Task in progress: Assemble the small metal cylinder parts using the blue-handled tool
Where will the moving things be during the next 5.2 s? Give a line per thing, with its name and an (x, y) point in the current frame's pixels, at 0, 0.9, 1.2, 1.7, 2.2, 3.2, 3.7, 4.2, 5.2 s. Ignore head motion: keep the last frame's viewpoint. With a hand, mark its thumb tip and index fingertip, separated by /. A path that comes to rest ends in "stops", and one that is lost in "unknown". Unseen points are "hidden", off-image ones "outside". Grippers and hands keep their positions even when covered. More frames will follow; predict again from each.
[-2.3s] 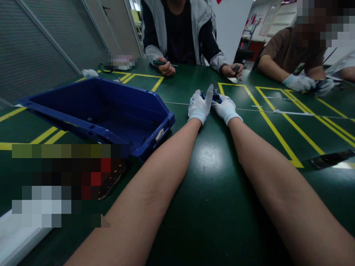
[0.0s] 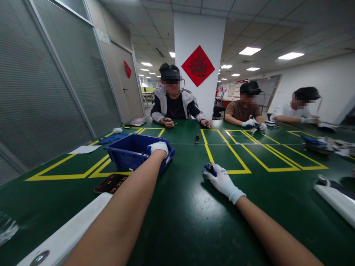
right hand: (206, 172)/(206, 167) (206, 171)/(208, 164) (202, 177)/(203, 164) (201, 179)/(201, 168) (201, 178)/(201, 168) (201, 175)/(203, 165) (202, 176)/(203, 165) (202, 174)/(202, 164) (202, 172)/(204, 163)

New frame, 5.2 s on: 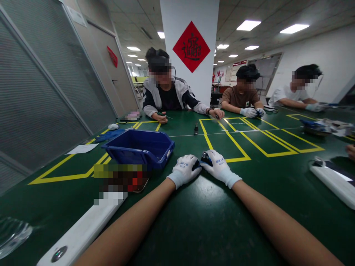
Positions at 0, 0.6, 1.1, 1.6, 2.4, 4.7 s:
small dark block part: hidden (236, 139) (276, 147) (279, 145) hidden (286, 143)
left hand: (200, 168)/(198, 162) (201, 169)/(196, 164) (200, 166)/(195, 161) (196, 149)/(191, 149) (197, 154)/(191, 153) (199, 158)/(197, 154)
right hand: (202, 163)/(204, 154) (230, 141)/(235, 141) (270, 149)/(277, 146) (274, 147)/(282, 144) unknown

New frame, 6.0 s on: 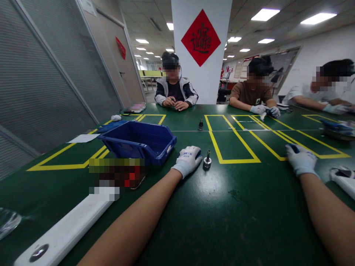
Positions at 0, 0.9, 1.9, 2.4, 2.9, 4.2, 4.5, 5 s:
small dark block part: (294, 149) (296, 149) (293, 148) (293, 145) (290, 145) (222, 152) (221, 152) (217, 155)
left hand: (203, 157)/(201, 152) (203, 156)/(201, 153) (203, 157)/(201, 152) (203, 157)/(201, 152) (203, 157)/(201, 152) (203, 152)/(203, 145) (203, 151)/(201, 138) (206, 148)/(210, 144)
right hand: (287, 146)/(294, 147) (290, 146)/(296, 146) (288, 147)/(292, 147) (283, 146)/(298, 143) (282, 143)/(287, 140) (219, 156)/(221, 144) (219, 156)/(221, 141) (217, 159)/(215, 145)

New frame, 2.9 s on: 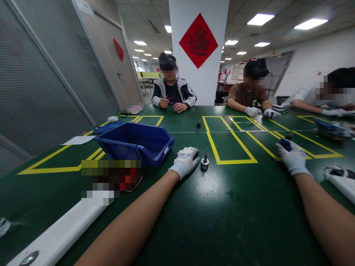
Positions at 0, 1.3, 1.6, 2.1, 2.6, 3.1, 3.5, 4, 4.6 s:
small dark block part: (286, 145) (219, 153) (218, 153) (214, 155) (216, 156) (215, 156) (214, 156) (215, 159) (215, 156)
left hand: (201, 158)/(199, 153) (200, 153)/(200, 146) (201, 152)/(198, 139) (203, 149)/(207, 145) (210, 155)/(209, 150) (214, 166)/(210, 155) (205, 160)/(204, 156) (207, 159)/(209, 146) (212, 164)/(207, 145)
right hand: (278, 143)/(282, 140) (216, 157)/(218, 144) (216, 157)/(218, 142) (215, 160)/(212, 146) (216, 161)/(213, 150) (216, 160)/(214, 152) (213, 161)/(214, 148) (212, 167)/(210, 156) (211, 160)/(211, 157)

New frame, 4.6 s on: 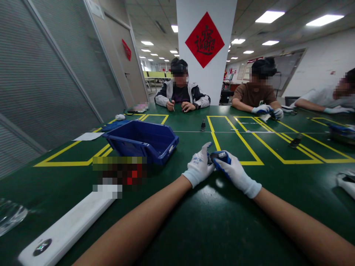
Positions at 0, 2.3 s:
small dark block part: (219, 156) (211, 118)
left hand: (216, 165)/(212, 145) (203, 125)/(202, 122)
right hand: (216, 160)/(215, 157) (208, 120)/(209, 116)

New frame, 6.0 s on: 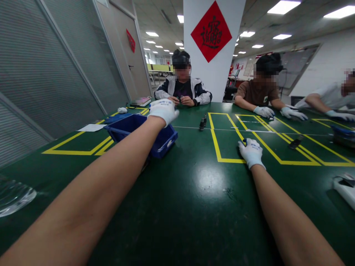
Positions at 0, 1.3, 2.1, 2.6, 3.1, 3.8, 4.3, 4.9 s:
small black block with metal tip: (202, 123) (208, 118) (260, 142) (243, 145) (223, 147) (222, 150) stops
right hand: (239, 142)/(245, 142) (206, 121)/(209, 117) (252, 142)/(259, 140) (199, 165)/(202, 148) (215, 153)/(224, 138) (196, 173)/(195, 153) (206, 160)/(211, 141) (202, 166)/(201, 151)

